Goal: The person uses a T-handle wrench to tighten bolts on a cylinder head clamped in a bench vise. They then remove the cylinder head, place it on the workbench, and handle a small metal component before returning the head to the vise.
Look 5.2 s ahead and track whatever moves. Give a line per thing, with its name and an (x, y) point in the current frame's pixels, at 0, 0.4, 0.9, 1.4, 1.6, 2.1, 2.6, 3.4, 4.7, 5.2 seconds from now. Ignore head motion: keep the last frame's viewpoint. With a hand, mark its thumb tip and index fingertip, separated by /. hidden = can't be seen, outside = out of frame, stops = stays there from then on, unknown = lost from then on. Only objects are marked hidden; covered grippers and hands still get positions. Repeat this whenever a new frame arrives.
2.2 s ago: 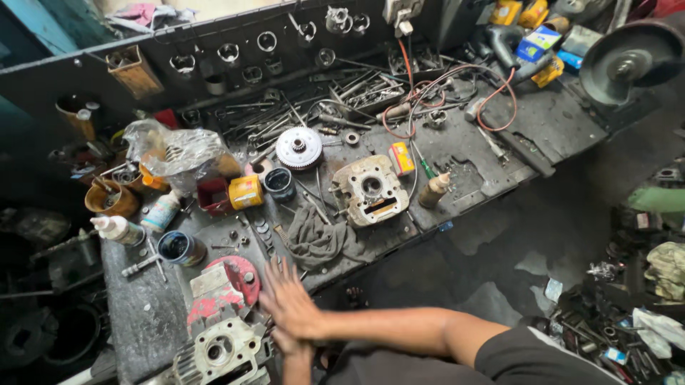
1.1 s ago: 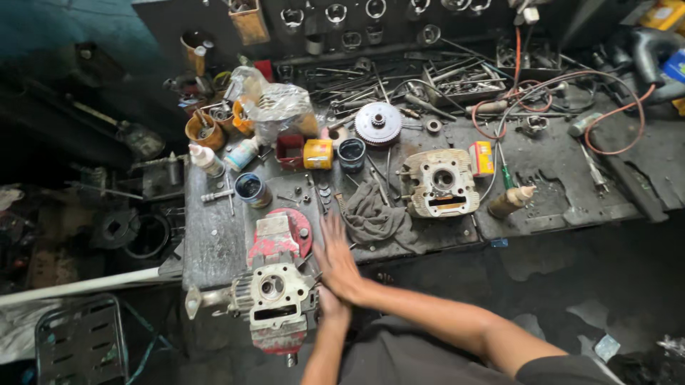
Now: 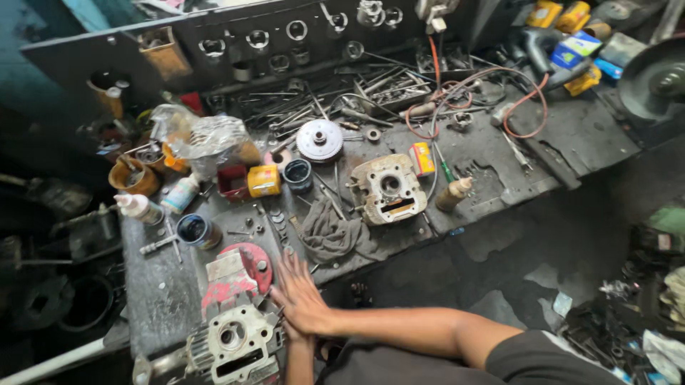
beige metal cylinder head: (389, 189) (389, 189) (389, 189) (389, 189) (389, 189) (389, 189) (376, 194) (381, 171) (401, 151) (401, 151)
small brown oil bottle: (453, 194) (453, 194) (453, 194) (453, 194) (453, 194) (453, 194) (453, 194) (482, 141) (389, 129) (402, 125)
left hand: (275, 299)/(289, 269) (275, 297)/(290, 268) (324, 328)/(332, 318) (347, 322)/(355, 320) (363, 312)/(365, 308) (433, 277)/(413, 261) (395, 235)/(373, 208) (393, 225)/(398, 195) (398, 246)/(380, 243) (360, 253)/(345, 245)
right hand: (272, 287)/(279, 253) (276, 295)/(280, 259) (324, 271)/(322, 249) (372, 285)/(375, 262) (402, 273)/(407, 253) (483, 266)/(488, 245) (433, 210)/(459, 171) (464, 153)/(491, 128) (385, 150)/(372, 110) (504, 54)/(543, 29)

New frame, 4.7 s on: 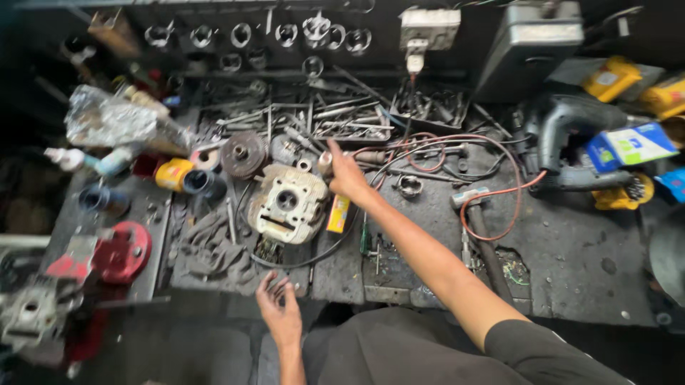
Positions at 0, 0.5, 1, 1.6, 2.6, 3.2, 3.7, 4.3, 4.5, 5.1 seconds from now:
grey electric drill with orange cord: (564, 120) (579, 115) (607, 108) (436, 232) (344, 256) (347, 255) (423, 206) (544, 226) (547, 205) (538, 209)
left hand: (287, 284)/(271, 274) (257, 272)/(247, 258) (245, 248)/(245, 236) (380, 217)/(396, 200) (359, 219)/(356, 216) (360, 236)/(348, 230) (326, 208)/(316, 177) (309, 253)/(314, 245) (322, 245)/(328, 239) (289, 260)/(293, 253)
right hand: (328, 182)/(327, 135) (525, 116)/(593, 100) (571, 117)/(647, 100) (454, 288)/(452, 269) (367, 290)/(380, 273) (366, 286)/(376, 274) (392, 268)/(410, 251) (500, 244)/(528, 256) (510, 216)/(533, 230) (524, 90)/(609, 94)

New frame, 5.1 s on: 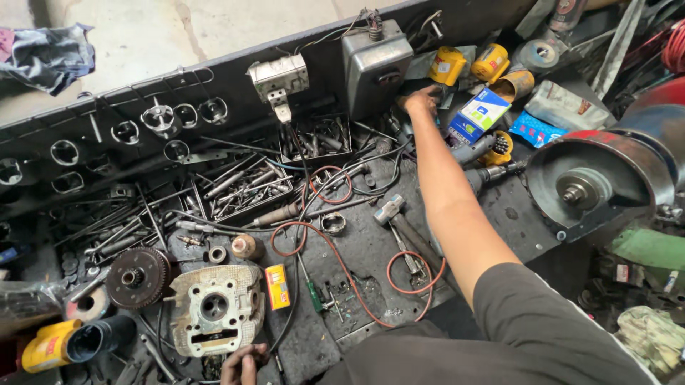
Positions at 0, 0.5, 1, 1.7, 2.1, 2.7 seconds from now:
black electric drill with red trigger: (424, 94) (425, 97) (455, 115) (312, 301) (296, 325) (298, 337)
left hand: (248, 352)/(250, 341) (259, 331)/(261, 322) (232, 355)/(233, 344) (311, 285)/(298, 270) (286, 310)/(271, 310) (295, 334)/(285, 340)
right hand: (387, 93)/(449, 76) (384, 105)/(439, 70) (446, 146)/(480, 94) (382, 331)/(355, 302) (331, 338)/(321, 307) (325, 332)/(309, 307)

